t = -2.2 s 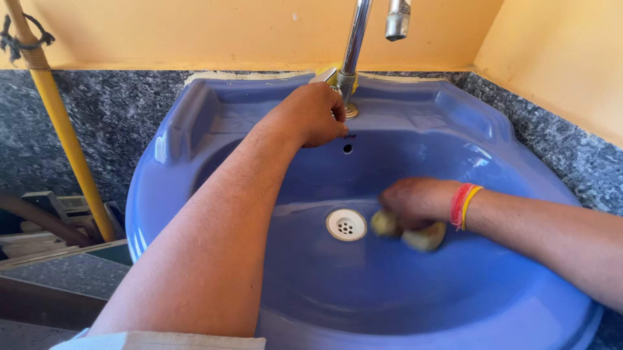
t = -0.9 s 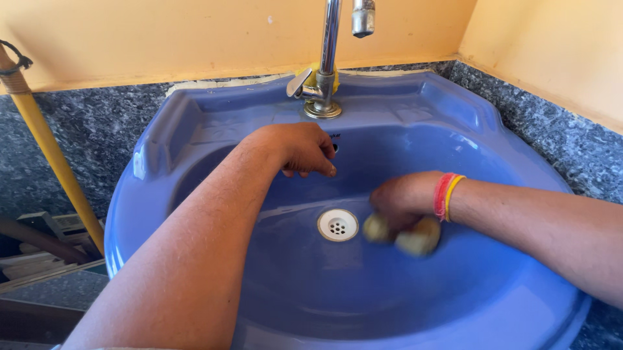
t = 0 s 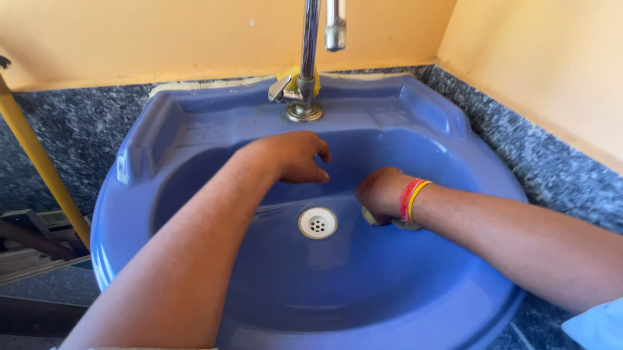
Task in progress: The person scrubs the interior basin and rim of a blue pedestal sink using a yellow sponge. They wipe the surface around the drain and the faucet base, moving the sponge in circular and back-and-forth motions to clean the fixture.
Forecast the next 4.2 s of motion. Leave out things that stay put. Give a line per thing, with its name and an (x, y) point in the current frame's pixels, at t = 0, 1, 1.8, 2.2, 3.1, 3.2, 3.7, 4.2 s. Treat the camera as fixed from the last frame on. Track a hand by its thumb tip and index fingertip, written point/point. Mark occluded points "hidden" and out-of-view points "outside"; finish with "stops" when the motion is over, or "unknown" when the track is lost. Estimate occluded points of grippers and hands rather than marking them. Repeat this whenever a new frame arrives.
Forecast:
yellow sponge: (378, 218) (410, 215) (414, 219) (417, 218) (434, 204) (426, 161) (442, 239) (427, 165)
left hand: (324, 183)/(325, 160) (334, 182)/(351, 177) (329, 182)/(342, 178) (329, 183)/(344, 177) (331, 186)/(345, 176) (331, 188)/(346, 176) (337, 187)/(348, 178) (336, 184)/(349, 175)
right hand: (388, 213)/(386, 206) (417, 220)/(413, 207) (428, 220)/(415, 210) (427, 216)/(418, 209) (447, 207)/(441, 195) (445, 171)/(440, 163) (457, 231)/(444, 218) (442, 178)/(436, 170)

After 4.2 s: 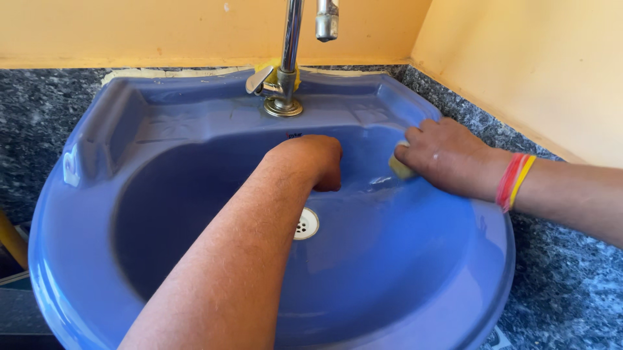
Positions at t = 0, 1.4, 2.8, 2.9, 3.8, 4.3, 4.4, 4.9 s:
yellow sponge: (402, 164) (347, 211) (280, 239) (291, 226) (303, 217) (297, 223) (271, 237) (266, 251)
left hand: (318, 184)/(328, 175) (319, 187)/(328, 169) (323, 180)/(324, 162) stops
right hand: (416, 177)/(410, 170) (361, 217)/(354, 209) (297, 239)/(272, 224) (301, 231)/(286, 208) (305, 219)/(304, 211) (297, 230)/(283, 215) (289, 236)/(266, 220) (275, 236)/(262, 231)

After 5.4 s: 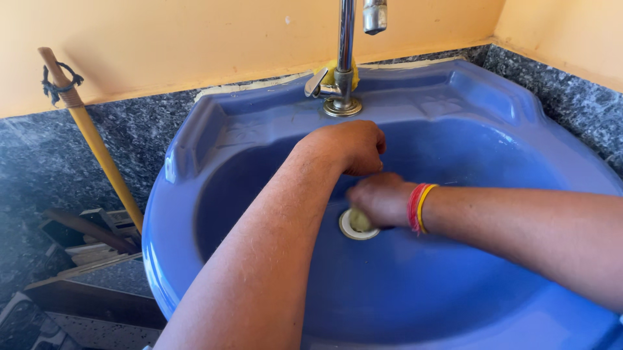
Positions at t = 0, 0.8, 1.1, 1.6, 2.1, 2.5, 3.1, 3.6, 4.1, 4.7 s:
yellow sponge: (359, 220) (354, 212) (330, 245) (355, 212) (338, 233) (330, 251) (358, 215) (329, 249) (329, 237) (327, 251)
left hand: (370, 172)/(378, 154) (366, 169)/(374, 157) (354, 124)/(362, 115) (343, 143)/(352, 129) (346, 141)/(356, 129) (345, 141)/(355, 130) (340, 146)/(351, 136) stops
right hand: (352, 218)/(354, 210) (347, 218)/(342, 206) (341, 247)/(315, 238) (349, 217)/(338, 201) (356, 231)/(336, 217) (333, 248)/(311, 233) (362, 223)/(356, 208) (343, 247)/(319, 232) (338, 234)/(314, 223) (343, 242)/(313, 233)

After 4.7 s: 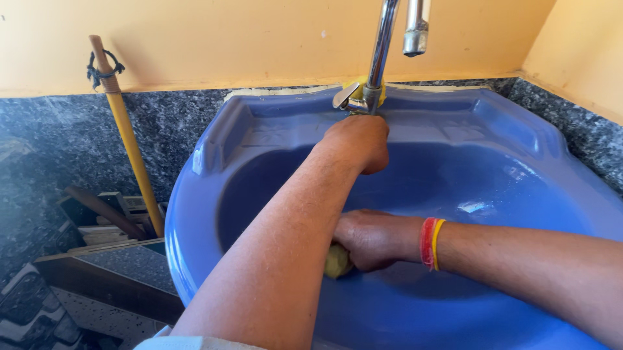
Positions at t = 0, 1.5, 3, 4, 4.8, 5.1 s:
yellow sponge: (337, 261) (340, 275) (346, 247) (358, 243) (372, 233) (339, 237)
right hand: (354, 254)/(325, 241) (360, 265)/(328, 250) (375, 255)/(336, 232) (372, 243)/(358, 231) (356, 255)/(340, 238) (352, 237)/(338, 227)

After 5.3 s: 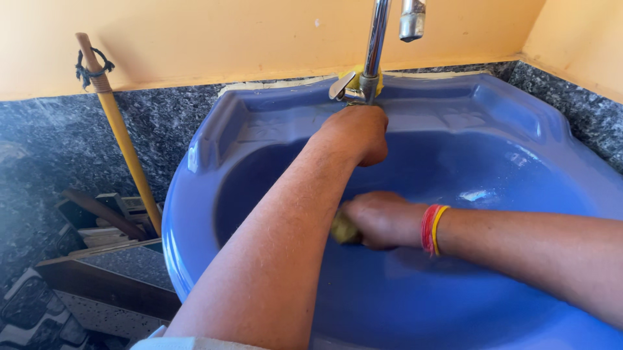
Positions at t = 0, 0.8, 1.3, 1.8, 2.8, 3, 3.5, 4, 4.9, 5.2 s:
yellow sponge: (344, 228) (337, 244) (338, 253) (377, 219) (336, 241) (333, 247) (326, 265) (335, 254) (331, 278) (317, 289)
right hand: (366, 231)/(343, 219) (361, 244)/(341, 235) (361, 248)/(337, 235) (378, 232)/(382, 222) (350, 242)/(343, 218) (318, 252)/(308, 224) (324, 288)/(301, 259) (349, 260)/(309, 232) (337, 289)/(303, 263) (321, 302)/(293, 273)

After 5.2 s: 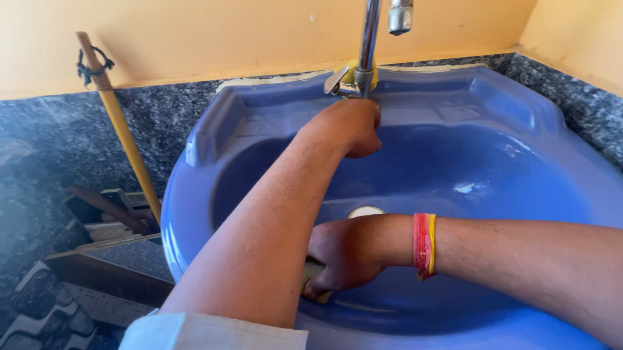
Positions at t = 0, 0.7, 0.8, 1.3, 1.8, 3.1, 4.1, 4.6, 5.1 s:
yellow sponge: (314, 279) (318, 254) (314, 272) (327, 235) (324, 241) (298, 252) (317, 232) (298, 253) (290, 229)
left hand: (363, 144)/(371, 135) (366, 146)/(370, 136) (361, 143)/(370, 139) (363, 145)/(370, 138) (358, 143)/(366, 138) (337, 166)/(333, 153) (340, 166)/(336, 155) (339, 149)/(335, 132) (330, 146)/(329, 136)
right hand: (317, 291)/(291, 264) (320, 270)/(311, 260) (309, 277)/(287, 258) (328, 254)/(314, 226) (320, 259)/(307, 233) (315, 266)/(293, 235) (312, 252)/(299, 224) (294, 257)/(300, 247) (279, 228)/(295, 228)

